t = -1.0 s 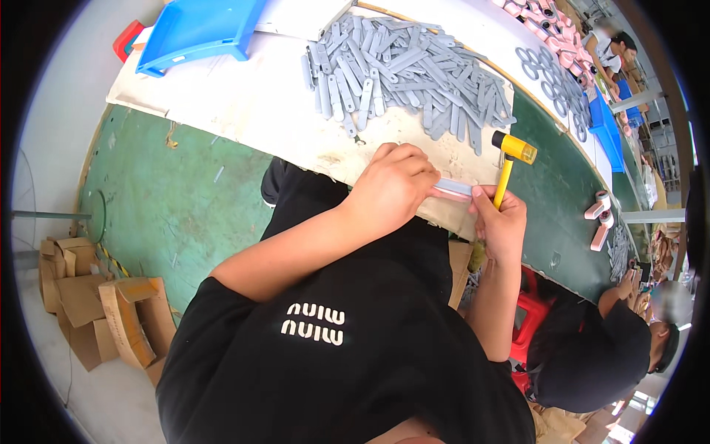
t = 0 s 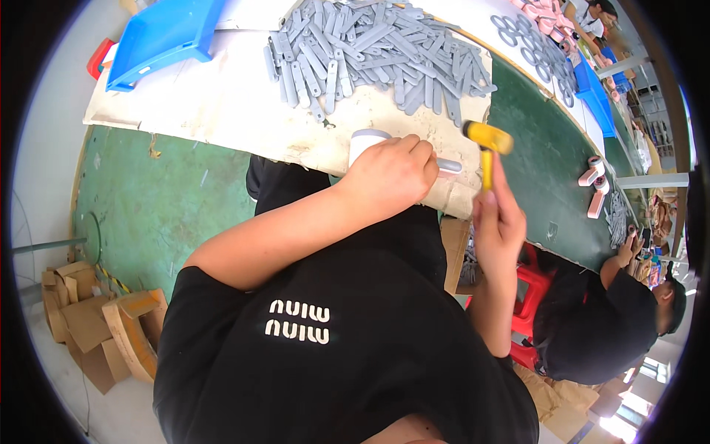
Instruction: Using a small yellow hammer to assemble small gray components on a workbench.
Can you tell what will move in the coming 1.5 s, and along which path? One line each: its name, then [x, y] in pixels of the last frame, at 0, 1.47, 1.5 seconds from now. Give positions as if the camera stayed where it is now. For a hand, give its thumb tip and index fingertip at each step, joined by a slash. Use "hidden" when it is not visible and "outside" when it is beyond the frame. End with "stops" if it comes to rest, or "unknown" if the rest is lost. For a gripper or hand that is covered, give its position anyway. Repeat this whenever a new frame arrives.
small yellow hammer: [487, 152] [476, 179] [477, 180]
pink and white handled part with gray strip: [402, 158] [448, 158] [447, 158]
left hand: [421, 172]/[422, 162] [419, 164]/[442, 142] [419, 161]/[441, 133]
right hand: [486, 194]/[495, 158] [480, 219]/[487, 186] [480, 219]/[487, 184]

